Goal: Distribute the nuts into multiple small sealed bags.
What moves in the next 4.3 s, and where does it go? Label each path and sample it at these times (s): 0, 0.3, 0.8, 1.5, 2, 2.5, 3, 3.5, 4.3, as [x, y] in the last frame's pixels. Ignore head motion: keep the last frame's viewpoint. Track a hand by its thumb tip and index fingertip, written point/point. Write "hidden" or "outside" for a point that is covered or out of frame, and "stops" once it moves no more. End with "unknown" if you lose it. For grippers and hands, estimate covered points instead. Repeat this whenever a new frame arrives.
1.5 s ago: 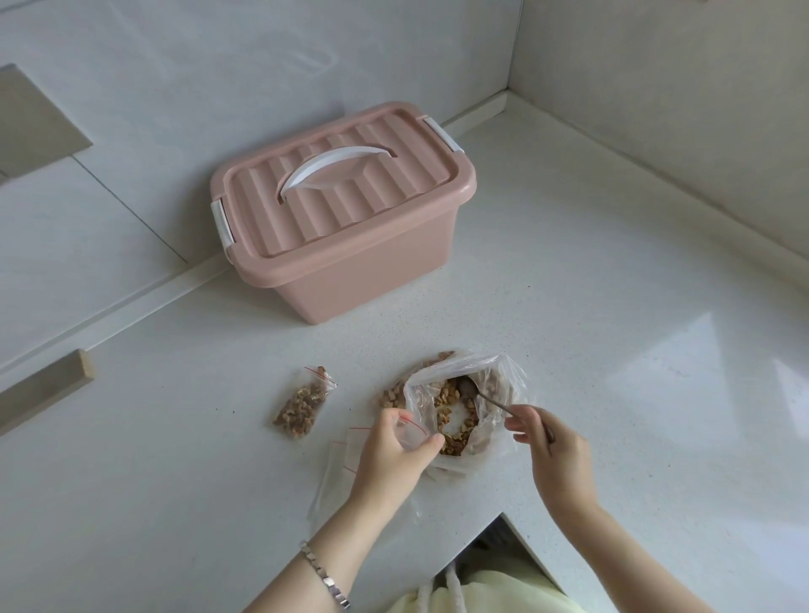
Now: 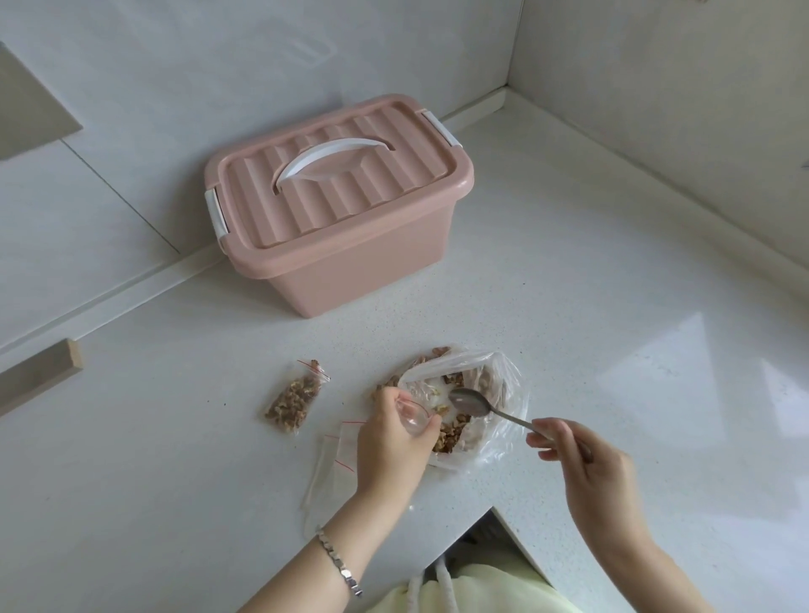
metal spoon: [516, 421] [497, 438] [506, 456] [526, 422] [526, 423] [490, 430] [504, 454] [533, 416] [521, 429]
small clear zip bag: [412, 418] [407, 437] [406, 437] [429, 413] [420, 413] [403, 439] [402, 437] [430, 423] [413, 418]
left hand: [439, 413]/[415, 399] [432, 428]/[405, 418] [434, 433]/[408, 418] [467, 409]/[431, 381] [451, 412]/[422, 395] [428, 435]/[403, 426] [428, 429]/[403, 417] [462, 422]/[431, 404] [435, 416]/[410, 403]
right hand: [551, 422]/[527, 425] [520, 444]/[503, 448] [545, 444]/[516, 457] [598, 418]/[541, 419] [594, 440]/[547, 426] [514, 435]/[498, 437] [542, 442]/[514, 456] [597, 411]/[554, 422] [552, 427]/[531, 442]

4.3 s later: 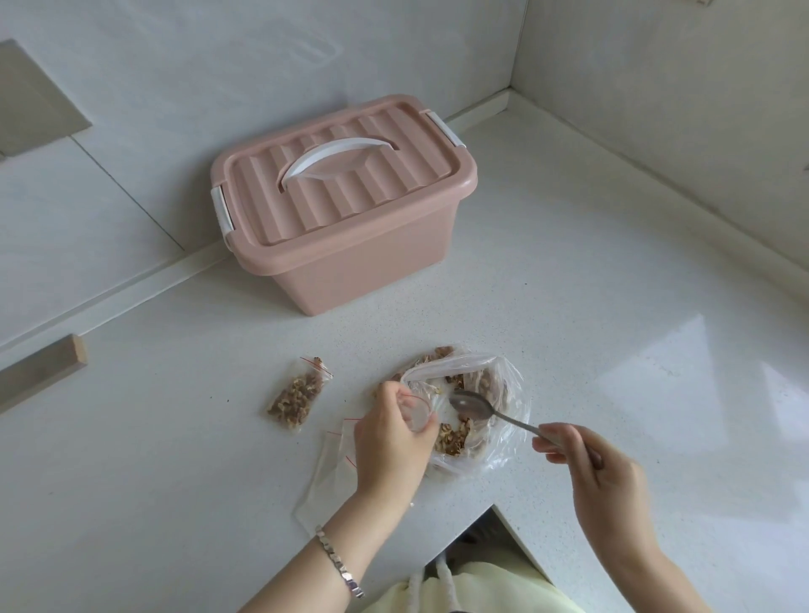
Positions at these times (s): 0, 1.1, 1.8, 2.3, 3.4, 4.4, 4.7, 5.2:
metal spoon: [522, 426] [517, 444] [525, 419] [511, 429] [498, 408] [517, 437] [539, 411] [527, 428]
small clear zip bag: [415, 415] [404, 429] [434, 405] [434, 407] [385, 428] [396, 427] [423, 418] [440, 410]
left hand: [437, 412]/[412, 399] [423, 425]/[403, 414] [461, 398]/[432, 374] [461, 400]/[434, 374] [412, 430]/[381, 398] [429, 419]/[404, 409] [453, 414]/[423, 405] [468, 404]/[436, 389]
right hand: [553, 423]/[532, 438] [567, 435]/[536, 448] [601, 427]/[540, 421] [569, 431]/[528, 423] [520, 414]/[502, 414] [567, 431]/[534, 442] [599, 405]/[556, 417] [604, 441]/[548, 435]

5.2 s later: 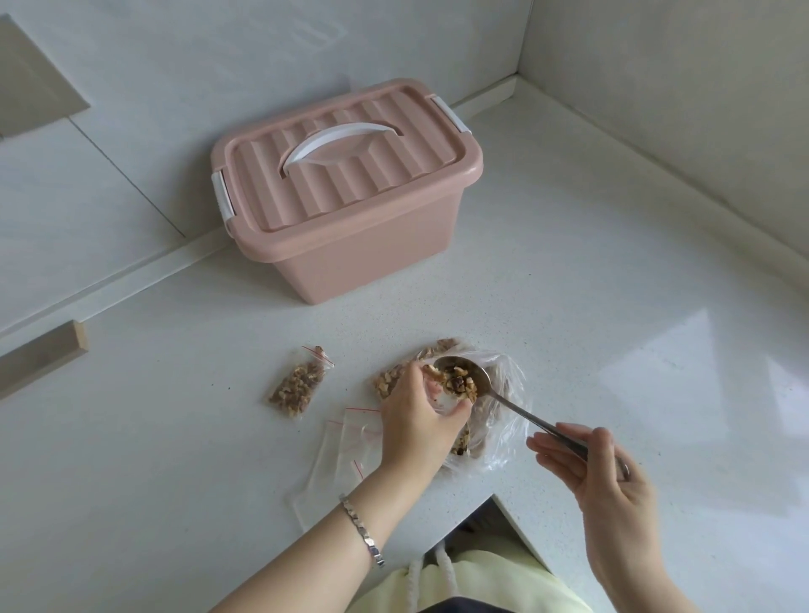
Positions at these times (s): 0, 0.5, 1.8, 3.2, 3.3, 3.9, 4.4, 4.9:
metal spoon: [531, 418] [521, 424] [492, 450] [528, 415] [522, 425] [503, 428] [501, 427] [500, 410]
small clear zip bag: [442, 399] [443, 401] [386, 411] [412, 408] [399, 412] [287, 400] [270, 421] [270, 421]
small clear zip bag: [327, 498] [327, 498] [327, 498] [327, 498] [327, 498] [327, 498] [325, 507] [308, 473]
left hand: [470, 394]/[438, 378] [475, 396]/[446, 378] [411, 408]/[387, 398] [443, 408]/[417, 397] [427, 411]/[401, 402] [313, 402]/[274, 387] [349, 472]/[338, 453] [345, 423]/[346, 436]
right hand: [609, 431]/[551, 425] [589, 438]/[545, 429] [526, 435]/[500, 450] [567, 412]/[541, 423] [555, 418]/[534, 428] [537, 420]/[515, 428] [528, 419]/[508, 434] [532, 407]/[508, 434]

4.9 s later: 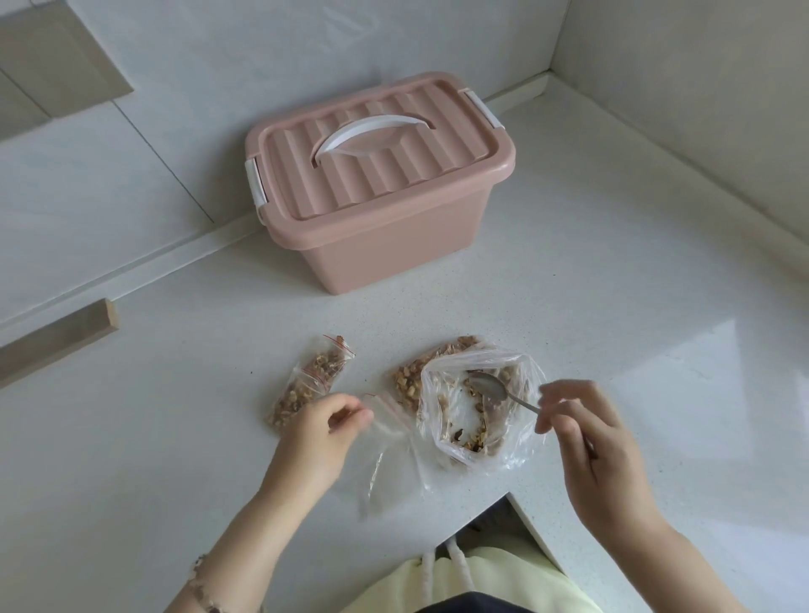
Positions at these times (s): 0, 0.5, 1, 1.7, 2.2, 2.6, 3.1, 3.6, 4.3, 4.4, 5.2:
metal spoon: [528, 407] hidden hidden hidden hidden [555, 489] [567, 470] [579, 451] [532, 390] [521, 385] [524, 442]
small clear zip bag: [383, 445] [460, 426] [490, 451] [492, 450] [490, 445] [477, 419] [477, 426] [466, 419] [439, 422] [443, 415] [435, 401]
left hand: [367, 412]/[369, 425] [451, 397]/[447, 387] [498, 416]/[490, 418] [485, 419]/[495, 414] [482, 415]/[502, 429] [469, 420]/[481, 433] [497, 449]/[484, 363] [497, 417]/[466, 398] [457, 436]/[435, 416] [463, 427]/[441, 408] [454, 414]/[434, 394]
right hand: [564, 405]/[535, 431] [481, 409]/[481, 416] [480, 425]/[463, 418] [484, 427]/[470, 425] [483, 421]/[474, 431] [486, 410]/[476, 427] [490, 419]/[492, 429] [532, 384]/[518, 428] [547, 395]/[533, 391] [535, 394]/[522, 386] [570, 433]/[539, 444]

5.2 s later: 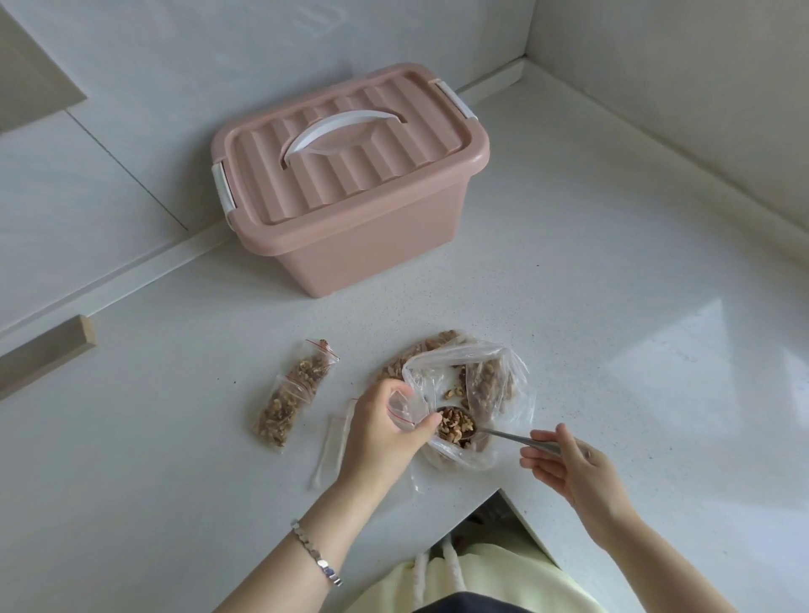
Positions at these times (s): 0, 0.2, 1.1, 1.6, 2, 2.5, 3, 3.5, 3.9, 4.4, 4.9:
metal spoon: [512, 437] [523, 429] [527, 414] [525, 419] [565, 404] [528, 425] [523, 433] [517, 451] [537, 415] [518, 417] [536, 407]
small clear zip bag: [404, 411] [414, 419] [441, 397] [445, 397] [445, 408] [406, 408] [417, 436] [413, 429] [422, 414] [432, 404] [408, 406]
left hand: [439, 415]/[418, 395] [448, 420]/[426, 400] [486, 393]/[456, 376] [485, 395]/[462, 373] [475, 391]/[456, 377] [435, 411]/[415, 385] [439, 437]/[422, 424] [438, 426]/[420, 413] [452, 418]/[428, 388] [467, 404]/[440, 371] [445, 404]/[422, 383]
right hand: [557, 427]/[527, 438] [572, 421]/[539, 432] [605, 423]/[545, 414] [585, 439]/[545, 433] [634, 431]/[589, 418] [574, 431]/[537, 436] [553, 423]/[535, 438] [563, 435]/[534, 454] [599, 407]/[555, 420] [600, 419]/[535, 417] [585, 413]/[551, 422]

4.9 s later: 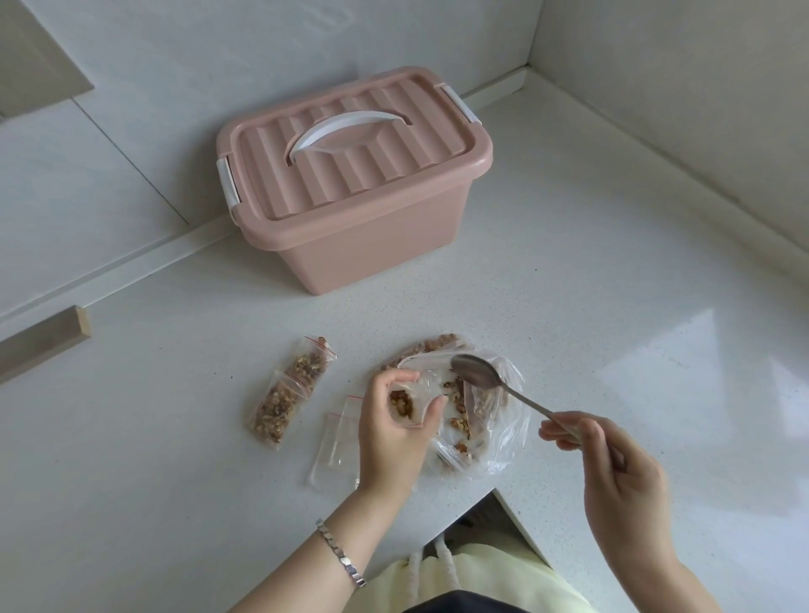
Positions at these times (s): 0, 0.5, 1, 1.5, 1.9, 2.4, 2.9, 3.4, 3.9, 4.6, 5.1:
metal spoon: [535, 406] [499, 389] [499, 396] [498, 432] [505, 439] [524, 417] [521, 415] [510, 444] [509, 461] [518, 417] [524, 435]
small clear zip bag: [407, 403] [396, 405] [403, 404] [407, 412] [396, 415] [433, 406] [423, 405] [412, 431] [410, 423] [441, 400] [445, 400]
left hand: [443, 403]/[421, 381] [427, 407]/[405, 392] [434, 406]/[414, 394] [440, 415]/[419, 404] [428, 414]/[408, 395] [462, 414]/[435, 390] [455, 410]/[432, 390] [435, 435]/[416, 417] [434, 426]/[417, 410] [471, 400]/[445, 379] [477, 402]/[455, 378]
right hand: [583, 413]/[549, 421] [499, 400]/[488, 391] [511, 410]/[494, 403] [523, 439]/[503, 440] [554, 443]/[522, 450] [599, 428]/[541, 424] [581, 436]/[537, 429] [533, 453]/[518, 461] [554, 459]/[522, 470] [591, 443]/[532, 430] [592, 460]/[539, 445]

